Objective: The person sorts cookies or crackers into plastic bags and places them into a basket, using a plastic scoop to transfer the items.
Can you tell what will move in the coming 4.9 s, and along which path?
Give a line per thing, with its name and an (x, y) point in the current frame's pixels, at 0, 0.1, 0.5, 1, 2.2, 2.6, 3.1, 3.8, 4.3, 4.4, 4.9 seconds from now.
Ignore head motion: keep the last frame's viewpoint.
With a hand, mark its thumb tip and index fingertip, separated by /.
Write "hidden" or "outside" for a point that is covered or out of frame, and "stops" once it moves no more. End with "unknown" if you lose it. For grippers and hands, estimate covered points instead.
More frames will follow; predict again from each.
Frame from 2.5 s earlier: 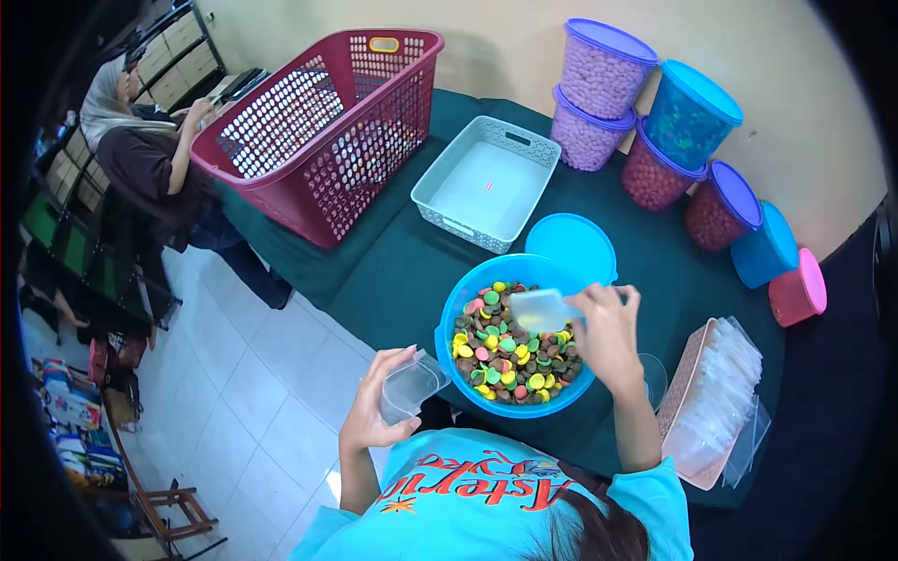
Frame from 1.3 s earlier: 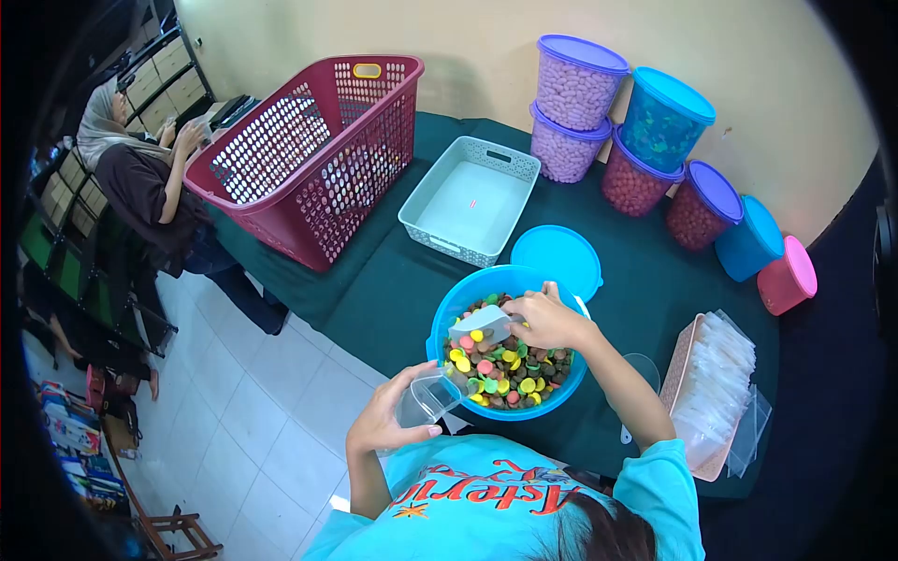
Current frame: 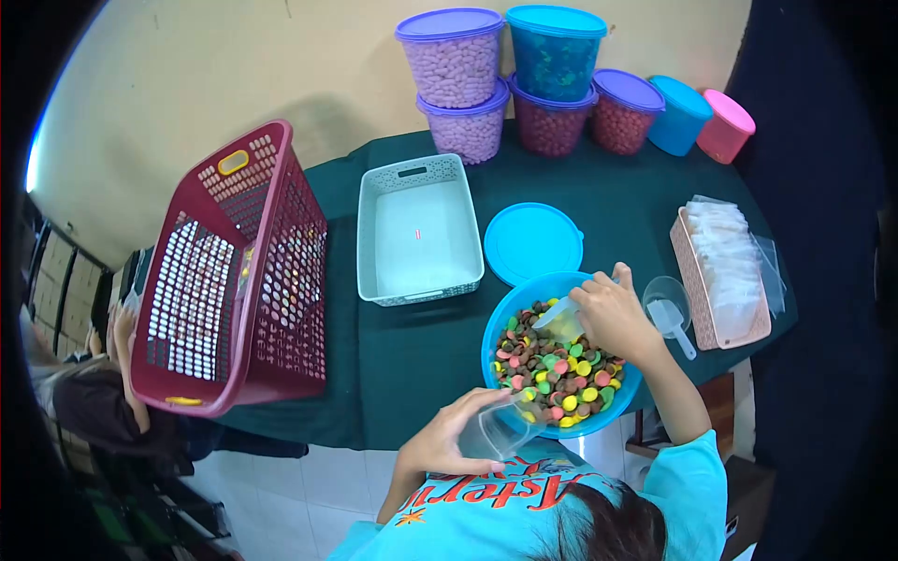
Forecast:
large translucent plastic scoop: (561, 318) (567, 328) (582, 360) (543, 373) (599, 310) (613, 344) (591, 389) (588, 349) (556, 367) (549, 379) (550, 321)
clear plastic zip bag: (502, 428) (501, 435) (480, 446) (487, 438) (542, 401) (518, 395) (504, 401) (495, 395) (523, 409) (528, 412) (470, 428)
left hand: (500, 469)/(508, 394) (495, 475)/(508, 399) (475, 484)/(508, 411) (478, 475)/(506, 403) (575, 423)/(518, 371) (535, 431)/(497, 352) (513, 446)/(497, 354) (521, 435)/(462, 344) (566, 428)/(489, 366) (570, 427)/(491, 369) (512, 445)/(420, 402)
right hand: (589, 312)/(582, 305) (593, 324)/(587, 312) (597, 358)/(601, 345) (548, 364)/(549, 362) (643, 307)/(613, 287) (635, 335)/(630, 324) (624, 389)/(618, 381) (618, 332)/(616, 329) (580, 335)/(581, 325) (573, 352)/(571, 343) (576, 305)/(566, 295)

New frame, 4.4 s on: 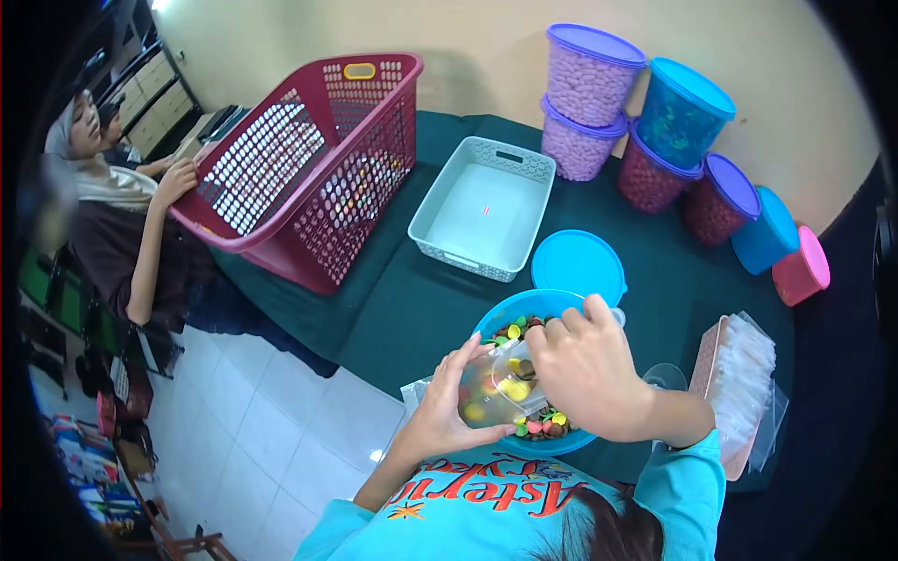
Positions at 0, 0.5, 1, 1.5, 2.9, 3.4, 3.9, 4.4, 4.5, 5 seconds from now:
large translucent plastic scoop: (519, 379) (551, 334) stops
clear plastic zip bag: (483, 391) (427, 379) (474, 346) (517, 405) (514, 444) (428, 438) (313, 425) (299, 420) (299, 422) (335, 349)
left hand: (510, 430)/(474, 334) (452, 414)/(401, 331) (492, 382)/(466, 289) (510, 357)/(526, 342) (500, 425)/(508, 415) (403, 427)/(409, 422) (280, 420)/(284, 408) (269, 415)/(269, 411) (265, 416)/(263, 412) (244, 360)/(241, 345)
right hand: (551, 360)/(553, 350) (580, 328)/(576, 315) (514, 377)/(526, 357) (573, 388)/(561, 376) (540, 415)/(532, 410) (428, 428)/(428, 427) (288, 408)/(294, 403) (284, 417)/(282, 412) (285, 415)/(286, 411) (334, 343)/(360, 351)

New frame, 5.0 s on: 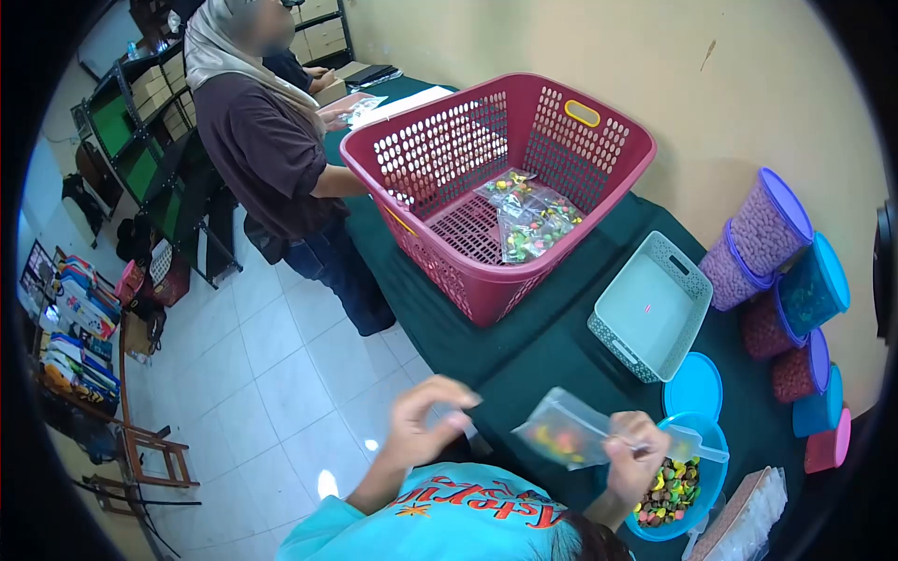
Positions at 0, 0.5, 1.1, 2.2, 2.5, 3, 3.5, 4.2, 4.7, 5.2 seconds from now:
clear plastic zip bag: (568, 432) (514, 392) (523, 343) (509, 248) hidden hidden hidden hidden hidden hidden
left hand: (466, 420)/(467, 401) (486, 374)/(489, 362) (444, 317)/(479, 294) (496, 357)/(526, 346) (516, 481)/(535, 479) outside outside outside outside outside
right hand: (606, 441)/(621, 452) (546, 399)/(548, 393) (582, 361)/(580, 368) (516, 368)/(525, 366) (521, 483)/(528, 478) outside outside outside outside outside/(731, 559)

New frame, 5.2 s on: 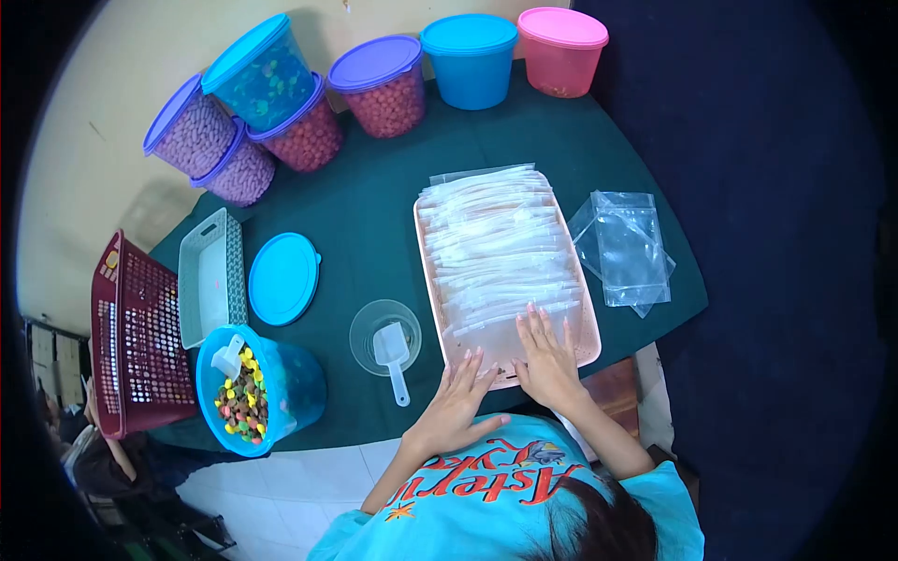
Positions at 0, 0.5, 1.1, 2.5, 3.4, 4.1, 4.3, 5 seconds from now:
clear plastic zip bag: hidden hidden hidden (442, 428) (267, 521) (200, 476) (184, 463) (186, 423)
left hand: (507, 422)/(495, 365) (515, 368)/(498, 324) (508, 367)/(496, 335) (388, 432)/(368, 428) (301, 547)/(294, 545) (234, 508)/(230, 511) (217, 499)/(212, 492) (172, 428)/(176, 431)
right hand: (516, 363)/(523, 316) (518, 367)/(524, 320) (516, 367)/(522, 329) (513, 389)/(505, 384) (297, 547)/(298, 541) (224, 496)/(210, 493) (203, 466)/(190, 466) (196, 414)/(194, 406)

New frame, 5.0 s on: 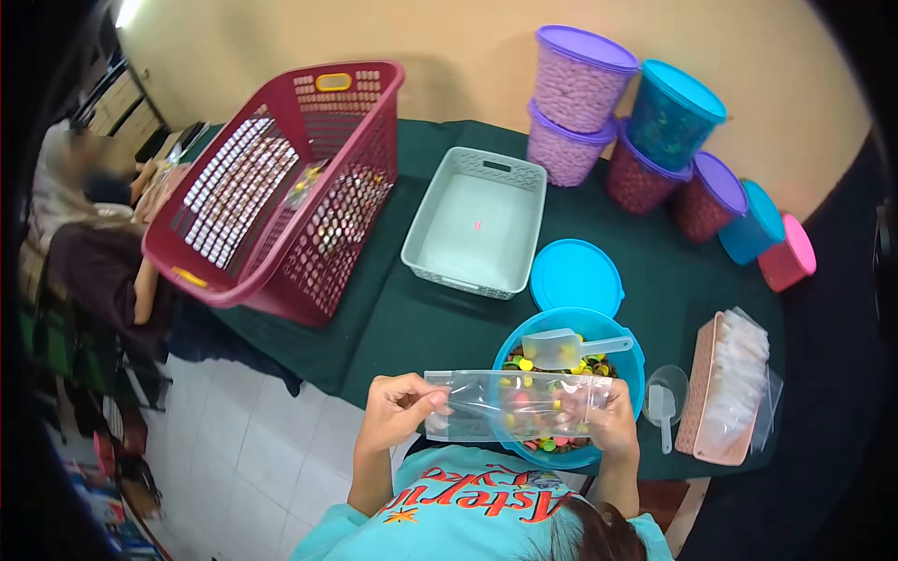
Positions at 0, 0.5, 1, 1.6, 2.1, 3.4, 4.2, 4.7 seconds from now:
large translucent plastic scoop: (560, 349) (560, 349) (560, 349) (560, 349) (559, 349) (546, 399) (564, 394) (573, 386)
clear plastic zip bag: (514, 407) (451, 392) (475, 417) (502, 425) (485, 456) (452, 442) (478, 390) (487, 392)
left hand: (440, 393)/(441, 399) (471, 464)/(509, 383) (463, 457)/(492, 380) (524, 464)/(511, 385) (513, 485)/(479, 425) (460, 482)/(461, 406) (478, 436)/(496, 354) (499, 437)/(500, 355)
right hand: (564, 406)/(559, 393) (489, 422)/(497, 398) (509, 419)/(515, 419) (530, 416)/(537, 414) (592, 357)/(601, 334) (581, 391)/(563, 386) (595, 391)/(600, 405) (603, 373)/(607, 386)

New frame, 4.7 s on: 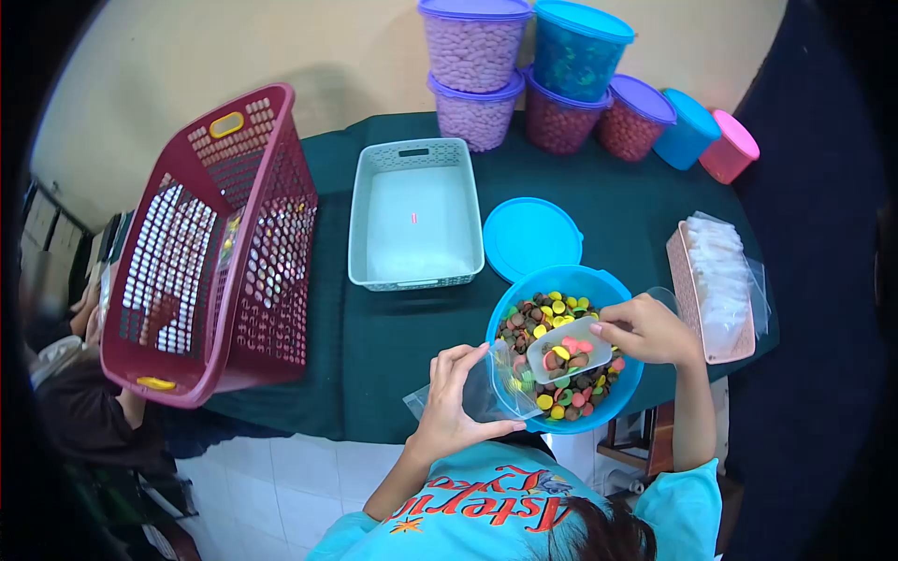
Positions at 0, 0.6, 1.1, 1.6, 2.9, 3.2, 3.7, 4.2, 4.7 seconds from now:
large translucent plastic scoop: (572, 349) (582, 368) (618, 339) (597, 365) (557, 368) (597, 350) (601, 337) stops
clear plastic zip bag: (490, 388) (537, 413) (514, 437) (490, 406) (522, 384) (534, 385) (566, 384) (578, 409) (547, 421)
left hand: (520, 426)/(489, 347) (569, 432)/(521, 375) (556, 449)/(490, 408) (529, 438)/(473, 369) (549, 421)/(530, 342) (568, 418)/(532, 339) (605, 403)/(543, 346) (543, 393)/(536, 369) (515, 390)/(515, 390)
right hand: (600, 328)/(606, 337) (603, 344)/(620, 338) (626, 322)/(637, 314) (607, 353)/(618, 347) (585, 352)/(590, 343) (630, 317)/(639, 323) (630, 382)/(626, 364) (602, 353)/(586, 357) (571, 375)/(561, 374)

